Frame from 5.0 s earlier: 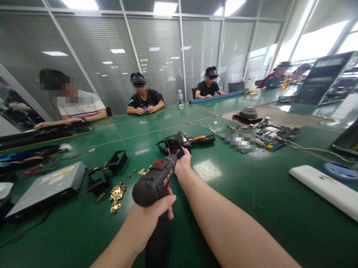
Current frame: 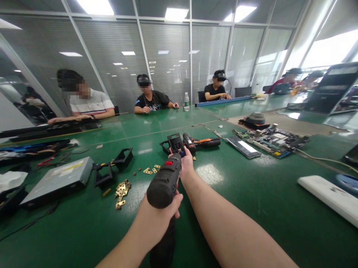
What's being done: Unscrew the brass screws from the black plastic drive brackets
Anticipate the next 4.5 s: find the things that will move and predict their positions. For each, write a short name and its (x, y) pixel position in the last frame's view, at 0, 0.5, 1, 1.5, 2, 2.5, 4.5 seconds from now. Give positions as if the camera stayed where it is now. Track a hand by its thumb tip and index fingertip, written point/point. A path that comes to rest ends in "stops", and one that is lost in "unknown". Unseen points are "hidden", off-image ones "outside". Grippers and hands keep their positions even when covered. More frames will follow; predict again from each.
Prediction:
left hand: (182, 193)/(179, 198) (183, 194)/(176, 194) (182, 193)/(176, 197) (185, 195)/(179, 195) (186, 199)/(180, 188) (185, 201)/(177, 195) (180, 197)/(177, 192)

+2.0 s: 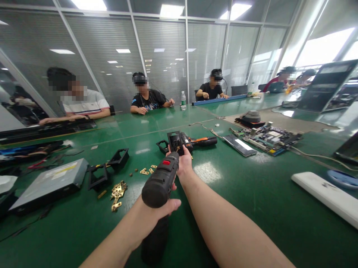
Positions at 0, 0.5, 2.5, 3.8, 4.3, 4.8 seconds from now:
left hand: (182, 199)/(177, 188) (181, 202)/(174, 196) (176, 198)/(174, 192) unknown

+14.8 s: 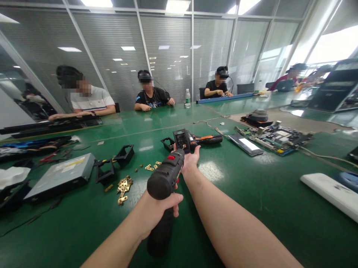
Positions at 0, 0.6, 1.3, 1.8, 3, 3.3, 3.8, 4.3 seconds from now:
left hand: (184, 195)/(180, 193) (183, 195)/(179, 194) (184, 194)/(179, 192) (186, 193)/(180, 190) (186, 194)/(180, 189) (185, 194)/(181, 182) (183, 196)/(178, 185) (184, 197)/(179, 192)
right hand: (199, 145)/(185, 141) (198, 146)/(183, 140) (189, 140)/(181, 140) stops

